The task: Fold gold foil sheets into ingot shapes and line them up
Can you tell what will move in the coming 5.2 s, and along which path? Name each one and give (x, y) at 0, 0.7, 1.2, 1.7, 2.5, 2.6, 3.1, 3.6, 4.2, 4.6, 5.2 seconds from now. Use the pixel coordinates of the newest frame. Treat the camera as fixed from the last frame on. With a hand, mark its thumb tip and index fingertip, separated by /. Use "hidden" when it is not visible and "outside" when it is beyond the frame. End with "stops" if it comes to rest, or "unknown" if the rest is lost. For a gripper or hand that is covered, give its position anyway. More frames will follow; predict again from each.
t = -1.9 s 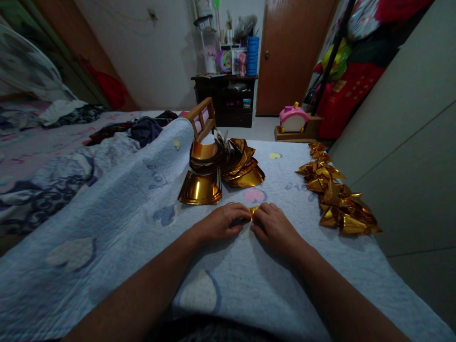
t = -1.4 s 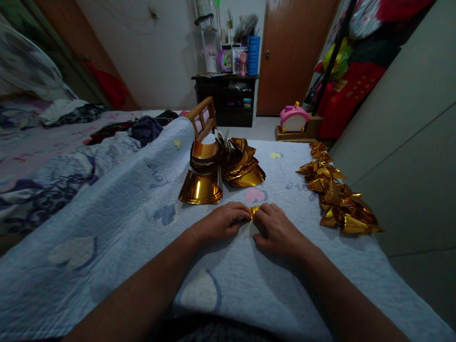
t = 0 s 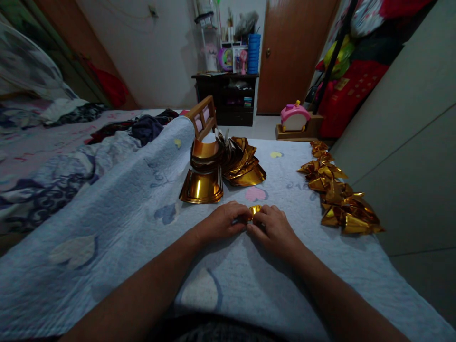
left hand: (246, 226)/(252, 222) (247, 221)/(252, 221) (247, 216)/(252, 221) (248, 222)/(251, 221) (248, 223)/(250, 220) (248, 223)/(250, 220) (245, 223)/(249, 220) (245, 222)/(251, 220) (245, 220)/(250, 219) (248, 220)/(256, 220) (252, 220)/(254, 221)
right hand: (250, 225)/(249, 224) (253, 222)/(254, 222) (254, 220)/(254, 222) (255, 220)/(254, 221) (249, 221)/(251, 219) (248, 221)/(251, 218) (254, 224)/(249, 216) (268, 219)/(261, 216) (271, 214)/(265, 215) (272, 212)/(266, 214) (270, 215)/(265, 213)

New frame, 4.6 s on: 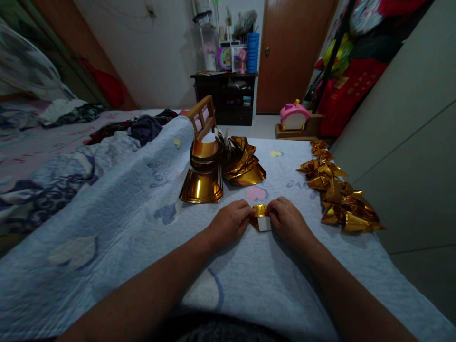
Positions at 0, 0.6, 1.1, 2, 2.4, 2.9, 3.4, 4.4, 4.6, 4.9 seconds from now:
left hand: (248, 219)/(256, 219) (252, 219)/(254, 221) (248, 217)/(251, 216) (247, 209)/(252, 209) (248, 210)/(254, 211) (253, 211)/(256, 211) (251, 232)/(259, 227) (253, 231)/(258, 219) (258, 237)/(259, 225) (255, 230)/(259, 231)
right hand: (272, 211)/(266, 213) (270, 214)/(265, 212) (268, 215)/(268, 214) (264, 215)/(262, 213) (263, 215)/(257, 211) (260, 214)/(255, 213) (261, 214)/(256, 213) (268, 232)/(261, 227) stops

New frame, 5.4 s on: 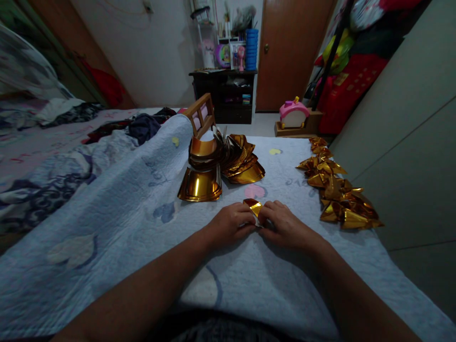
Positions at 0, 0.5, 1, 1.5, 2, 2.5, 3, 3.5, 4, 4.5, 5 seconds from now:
left hand: (256, 228)/(258, 229) (255, 222)/(256, 223) (254, 222)/(254, 224) (255, 226)/(253, 226) (253, 223)/(253, 225) (253, 224)/(253, 224) (254, 223)/(254, 224) (253, 224)/(254, 225) (248, 230)/(259, 227) (245, 227)/(261, 225) (257, 221)/(260, 223)
right hand: (263, 228)/(262, 227) (260, 223)/(261, 220) (260, 223)/(261, 221) (263, 223)/(261, 221) (261, 223)/(261, 221) (258, 222)/(260, 220) (256, 222)/(254, 214) (264, 224)/(252, 206) (269, 229)/(262, 222) (265, 224)/(262, 222) (264, 224)/(263, 221)

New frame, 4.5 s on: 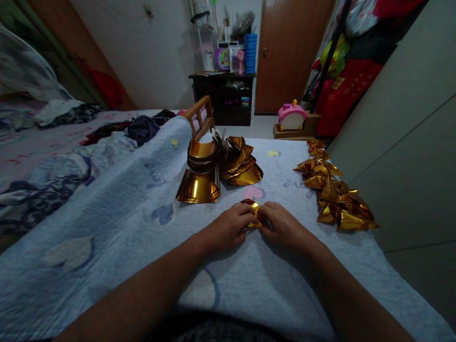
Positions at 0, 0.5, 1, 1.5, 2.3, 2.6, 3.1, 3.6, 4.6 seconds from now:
left hand: (243, 229)/(259, 227) (255, 223)/(258, 225) (253, 224)/(261, 223) (254, 222)/(259, 224) (247, 216)/(249, 209) (246, 214)/(246, 215) (248, 215)/(247, 218) (246, 212)/(246, 213) (245, 210)/(242, 210)
right hand: (263, 226)/(260, 224) (262, 225)/(261, 223) (264, 222)/(261, 221) (264, 219)/(262, 220) (266, 216)/(261, 220) (266, 215)/(261, 219) (265, 218)/(260, 221) (265, 216)/(263, 219) (265, 211)/(267, 217)

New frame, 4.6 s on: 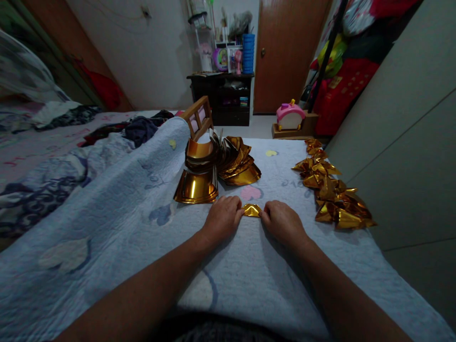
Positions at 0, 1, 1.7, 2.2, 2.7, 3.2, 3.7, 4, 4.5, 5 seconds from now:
left hand: (243, 210)/(240, 210) (250, 212)/(249, 216) (249, 214)/(247, 222) (243, 207)/(239, 218) (242, 213)/(238, 214) (244, 222)/(245, 223) (240, 227)/(241, 228) (238, 228)/(240, 228) (236, 227)/(239, 228) (234, 228)/(237, 231)
right hand: (263, 211)/(265, 216) (258, 211)/(260, 218) (259, 211)/(263, 219) (265, 207)/(265, 218) (266, 211)/(267, 215) (260, 211)/(257, 214) (250, 212)/(256, 210) (261, 212)/(264, 204) (269, 212)/(270, 202) (272, 212)/(270, 205)

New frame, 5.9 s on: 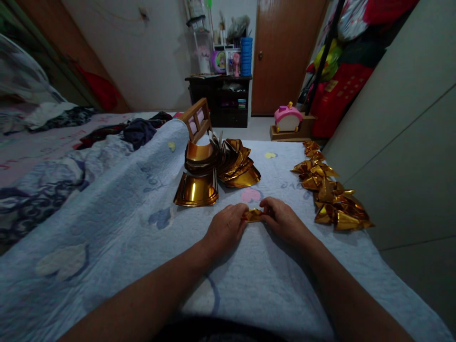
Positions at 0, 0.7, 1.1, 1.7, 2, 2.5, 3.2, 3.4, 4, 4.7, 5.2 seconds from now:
left hand: (244, 221)/(247, 216) (247, 220)/(247, 220) (250, 228)/(251, 222) (250, 220)/(251, 219) (249, 219)/(252, 219) (246, 221)/(251, 222) (247, 223)/(247, 218) (244, 214)/(245, 210) (244, 219)/(244, 214) (245, 223)/(243, 218) (246, 222)/(244, 219)
right hand: (264, 216)/(260, 211) (264, 218)/(260, 222) (263, 216)/(261, 218) (258, 218)/(258, 221) (263, 217)/(257, 220) (262, 218)/(265, 219) (267, 214)/(263, 218) (268, 219)/(262, 215) (269, 218)/(269, 219) stops

